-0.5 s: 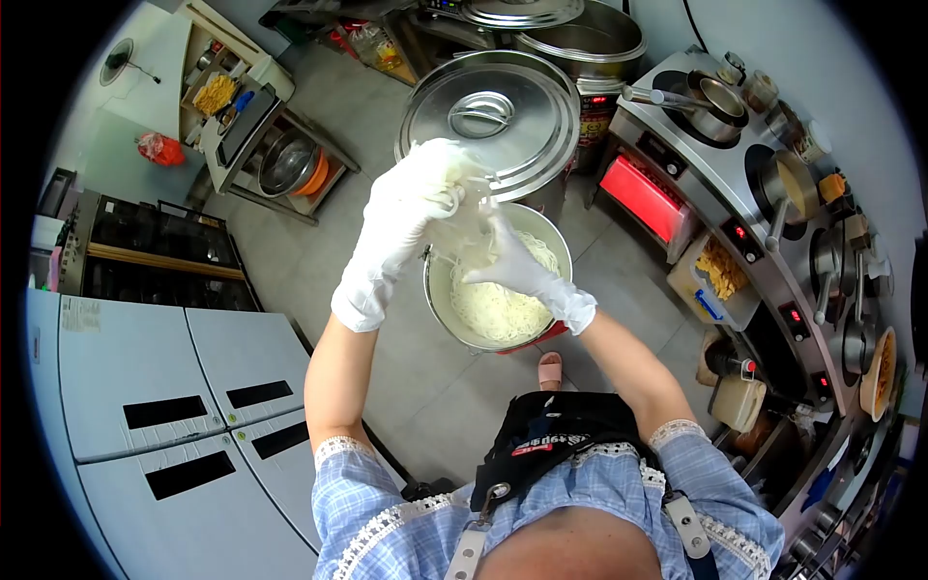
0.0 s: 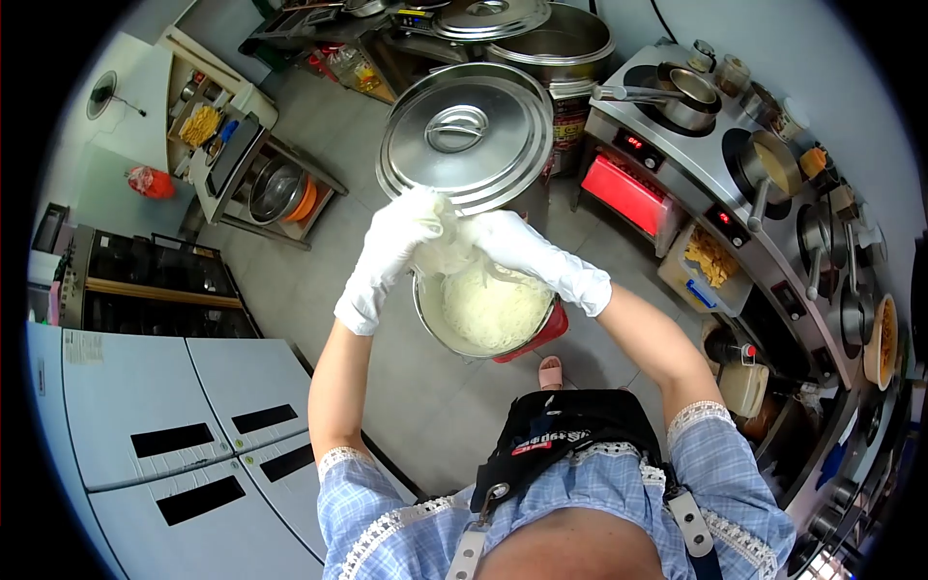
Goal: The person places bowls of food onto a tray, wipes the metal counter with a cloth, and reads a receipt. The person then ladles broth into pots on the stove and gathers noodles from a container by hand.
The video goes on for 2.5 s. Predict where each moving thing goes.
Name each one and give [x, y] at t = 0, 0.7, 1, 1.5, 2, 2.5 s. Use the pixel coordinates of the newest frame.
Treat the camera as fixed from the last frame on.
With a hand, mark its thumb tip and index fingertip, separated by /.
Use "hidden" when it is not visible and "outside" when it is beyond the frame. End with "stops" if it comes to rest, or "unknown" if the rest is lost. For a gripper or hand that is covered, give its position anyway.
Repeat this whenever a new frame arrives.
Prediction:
bunch of white noodles: [439, 236] [448, 240] [429, 214] [380, 200] [470, 228] [783, 101]
left hand: [436, 228]/[436, 200] [452, 223]/[454, 217] [417, 195]/[420, 180] [354, 175]/[363, 157] [456, 215]/[460, 196] [770, 45]/[764, 40]
right hand: [471, 240]/[472, 241] [528, 251]/[531, 236] [508, 267]/[515, 205] [480, 249]/[481, 246] [469, 195]/[457, 212] [840, 75]/[818, 78]

